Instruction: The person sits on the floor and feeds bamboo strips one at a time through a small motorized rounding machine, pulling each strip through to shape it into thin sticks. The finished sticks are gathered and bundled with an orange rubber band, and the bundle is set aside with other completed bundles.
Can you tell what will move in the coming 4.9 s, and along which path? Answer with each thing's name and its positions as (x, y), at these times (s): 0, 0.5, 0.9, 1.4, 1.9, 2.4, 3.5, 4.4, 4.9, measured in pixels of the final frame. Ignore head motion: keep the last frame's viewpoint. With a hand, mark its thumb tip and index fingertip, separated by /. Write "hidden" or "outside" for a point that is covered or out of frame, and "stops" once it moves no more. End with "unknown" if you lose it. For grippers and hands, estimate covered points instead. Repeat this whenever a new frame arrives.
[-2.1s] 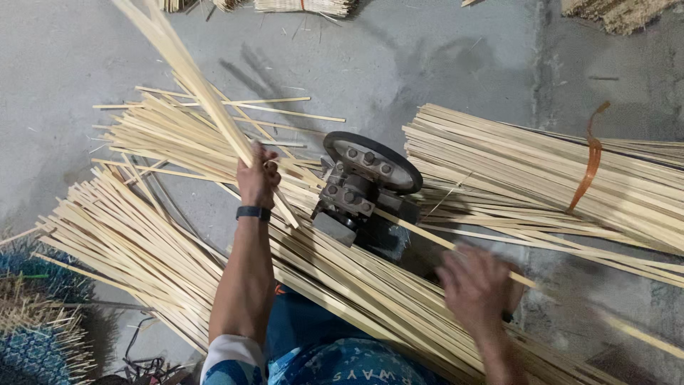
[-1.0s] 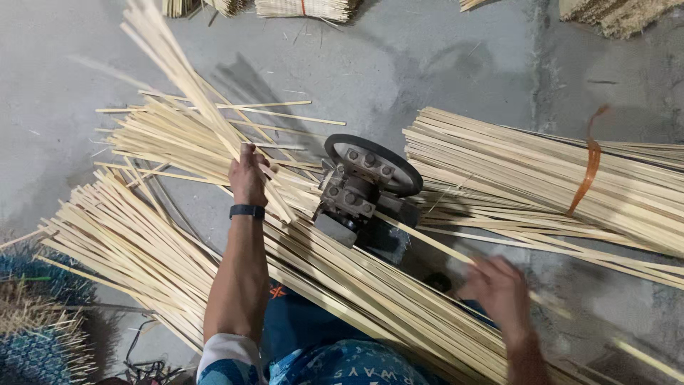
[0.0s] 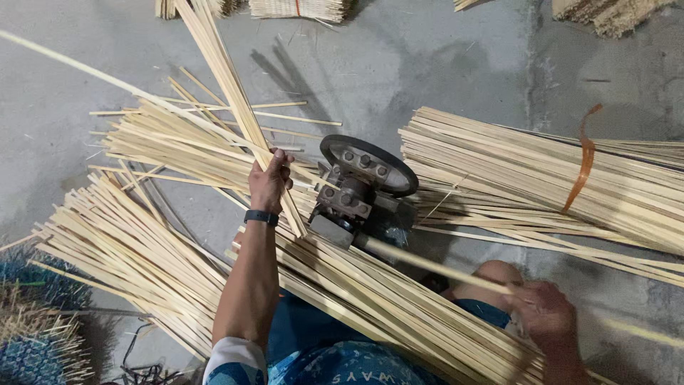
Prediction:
bunch of thin bamboo strips: (242, 109) (216, 122) (243, 111) (229, 111) (210, 132) (243, 110) (247, 127) (246, 122) (228, 130)
bamboo strip: (518, 293) (477, 260) (324, 184) (161, 99) hidden hidden hidden hidden hidden
bamboo strip: hidden hidden hidden (532, 293) (463, 259) (226, 131) hidden hidden hidden
bamboo strip: hidden hidden hidden hidden hidden (489, 301) (423, 232) (197, 130) hidden
bamboo strip: hidden hidden hidden hidden hidden hidden hidden (457, 304) (521, 286)
left hand: (279, 151)/(277, 152) (253, 148)/(258, 158) (283, 152)/(282, 154) (264, 149)/(265, 152) (241, 152)/(246, 156) (279, 154)/(274, 150) (284, 160)/(286, 161) (280, 156)/(278, 157) (263, 155)/(263, 159)
right hand: (509, 299)/(514, 289) (431, 275)/(434, 262) (421, 287)/(419, 283) (537, 294)/(538, 292) (415, 272)/(418, 261) (457, 294)/(455, 290) (412, 287)/(413, 277) (453, 309)/(449, 303) (516, 291)/(522, 282)

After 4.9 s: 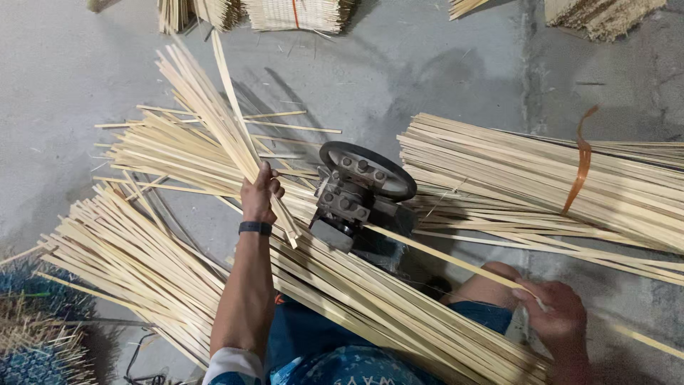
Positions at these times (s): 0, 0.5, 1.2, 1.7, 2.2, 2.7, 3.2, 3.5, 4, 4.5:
bunch of thin bamboo strips: (230, 139) (247, 137) (252, 132) (222, 141) (244, 140) (245, 128) (214, 149) (225, 152) (249, 132) (229, 143)
bamboo strip: (524, 289) (460, 261) (239, 143) hidden hidden hidden hidden hidden hidden hidden
bamboo strip: hidden hidden (506, 303) (531, 289) (426, 243) (205, 125) hidden hidden hidden hidden
bamboo strip: hidden hidden hidden hidden hidden (512, 310) (497, 280) (464, 262) (280, 172) hidden
bamboo strip: hidden hidden hidden hidden hidden hidden hidden hidden (503, 305) (519, 287)
left hand: (265, 163)/(265, 167) (289, 172)/(284, 168) (288, 163)/(287, 164) (252, 159)/(257, 162) (283, 167)/(278, 165) (286, 162)/(286, 163) (240, 158)/(247, 163) (264, 169)/(260, 168) (288, 165)/(284, 164) (256, 157)/(261, 162)
right hand: (518, 294)/(524, 284) (456, 282)/(460, 269) (481, 296)/(483, 291) (553, 293)/(560, 297) (420, 294)/(421, 289) (502, 307)/(503, 304) (489, 281)/(491, 271) (432, 282)/(437, 271) (478, 302)/(476, 298) (530, 287)/(535, 285)

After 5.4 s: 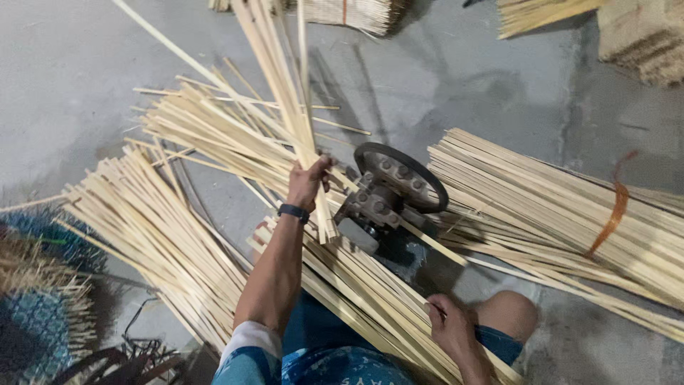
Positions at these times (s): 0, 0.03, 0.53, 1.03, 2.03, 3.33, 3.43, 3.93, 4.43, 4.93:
bunch of thin bamboo strips: (294, 118) (295, 118) (251, 136) (164, 243) hidden hidden hidden hidden hidden hidden
bamboo strip: hidden hidden hidden hidden (526, 329) (247, 110) (228, 105) (268, 110) (283, 111) (287, 112)
bamboo strip: hidden hidden hidden hidden hidden hidden hidden (528, 347) (533, 332) (456, 261)
left hand: (325, 157)/(324, 158) (327, 156)/(325, 157) (279, 160)/(281, 163) (210, 255)/(214, 262) (317, 177)/(317, 171) (316, 156)/(322, 154) (312, 153)/(317, 153) (288, 154)/(301, 152) (304, 158)/(310, 163) (310, 158)/(317, 164)
right hand: (428, 306)/(430, 300) (429, 305)/(431, 300) (436, 302)/(439, 297) (439, 292)/(440, 286) (567, 348)/(565, 344) (446, 312)/(446, 308) (454, 318)/(452, 309) (569, 367)/(575, 365) (585, 370)/(590, 373) (426, 306)/(429, 296)

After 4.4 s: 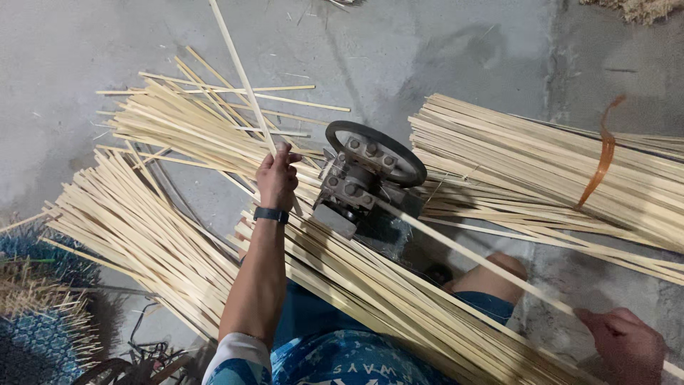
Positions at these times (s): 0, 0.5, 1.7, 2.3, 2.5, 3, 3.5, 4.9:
bunch of thin bamboo strips: hidden hidden (214, 102) (242, 100) (242, 103) (225, 100) (184, 98) (235, 109)
bamboo strip: (529, 289) (447, 230) hidden hidden hidden hidden hidden hidden
bamboo strip: hidden hidden (520, 284) (405, 219) (298, 160) (195, 106) hidden hidden
left hand: (281, 145)/(288, 149) (287, 145)/(295, 150) (244, 136)/(256, 140) (280, 141)/(287, 147) (275, 139)/(285, 143) (263, 135)/(272, 138) (238, 133)/(249, 134) (280, 147)/(280, 150)
right hand: (581, 319)/(586, 321) (422, 278)/(424, 268) (561, 304)/(572, 313) (400, 254)/(402, 251) (416, 247)/(417, 244) (399, 207)/(400, 199) (390, 208)/(390, 196) (543, 303)/(545, 296)

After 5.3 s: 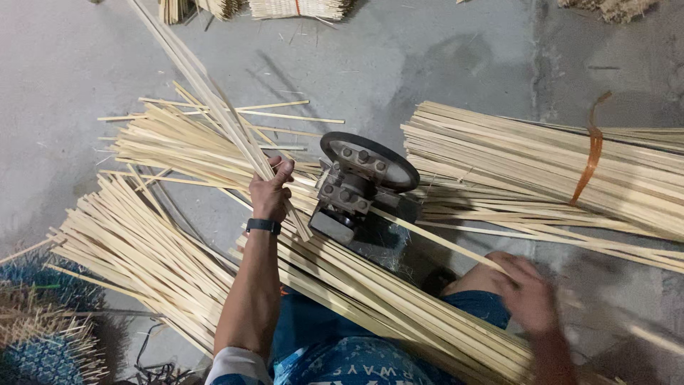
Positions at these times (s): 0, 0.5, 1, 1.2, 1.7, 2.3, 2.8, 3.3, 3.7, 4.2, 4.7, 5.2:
bunch of thin bamboo strips: (230, 123) (241, 121) (236, 120) (224, 125) (221, 133) (251, 127) (243, 125) (217, 130) (251, 119) (249, 119) (215, 127) (209, 129)
bamboo strip: (492, 265) (326, 181) (182, 111) (168, 110) hidden hidden hidden hidden hidden hidden hidden hidden
bamboo strip: hidden hidden hidden (501, 300) (529, 282) (333, 186) (187, 114) hidden hidden hidden hidden hidden
bamboo strip: hidden hidden hidden hidden hidden hidden (512, 295) (510, 271) (377, 206) (175, 105) hidden hidden
bamboo strip: hidden hidden hidden hidden (459, 301) (459, 301) (459, 301) (459, 301) (485, 310) (510, 275) (464, 250) (302, 170)
left hand: (290, 164)/(280, 160) (284, 154)/(288, 158) (278, 149)/(280, 152) (259, 147)/(264, 150) (267, 157)/(264, 160) (285, 152)/(291, 158) (278, 148)/(281, 152) (252, 150)/(260, 155) (284, 151)/(289, 158) (284, 151)/(286, 156) (249, 148)/(260, 152) (254, 151)/(250, 151)
right hand: (495, 277)/(493, 259) (415, 286)/(415, 283) (441, 287)/(438, 284) (491, 294)/(489, 289) (538, 288)/(542, 281) (410, 273)/(412, 271) (497, 297)/(495, 288) (504, 275)/(501, 263) (452, 307)/(450, 290) (465, 258)/(469, 248) (409, 250)/(411, 237) (412, 278)/(410, 273)

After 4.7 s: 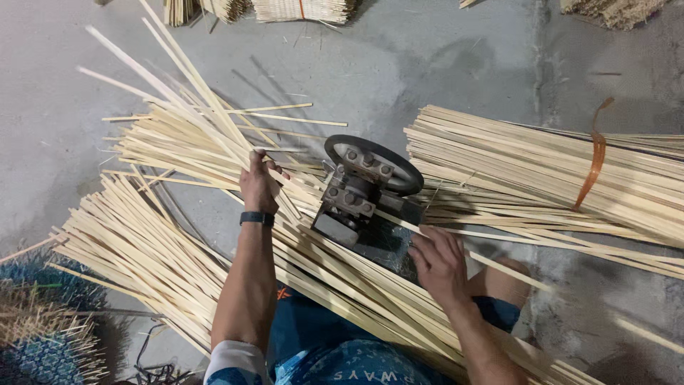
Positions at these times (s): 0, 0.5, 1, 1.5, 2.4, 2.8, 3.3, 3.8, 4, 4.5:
bunch of thin bamboo strips: (219, 128) (213, 131) (250, 120) (234, 125) (246, 123) (210, 127) (239, 125) (257, 127) (257, 125) (235, 120)
bamboo strip: (470, 255) (306, 172) (154, 98) hidden hidden hidden hidden hidden hidden hidden
bamboo strip: hidden hidden (526, 293) (483, 262) (162, 110) hidden hidden hidden hidden hidden
bamboo strip: hidden hidden hidden hidden (534, 297) (539, 291) (519, 279) (412, 223) (295, 165) (153, 105)
left hand: (253, 150)/(264, 154) (257, 153)/(254, 152) (278, 146)/(285, 152) (274, 156)/(273, 157) (278, 151)/(286, 160) (239, 149)/(254, 151) (281, 156)/(280, 158) (294, 159)/(292, 157) (294, 157)/(294, 155) (265, 149)/(272, 153)
right hand: (411, 253)/(414, 240) (413, 281)/(412, 277) (524, 292)/(530, 291) (465, 271)/(469, 255) (556, 303)/(558, 300) (556, 292)/(560, 293) (527, 270)/(537, 275) (420, 289)/(421, 286) (446, 289)/(446, 288) (563, 300)/(570, 301)

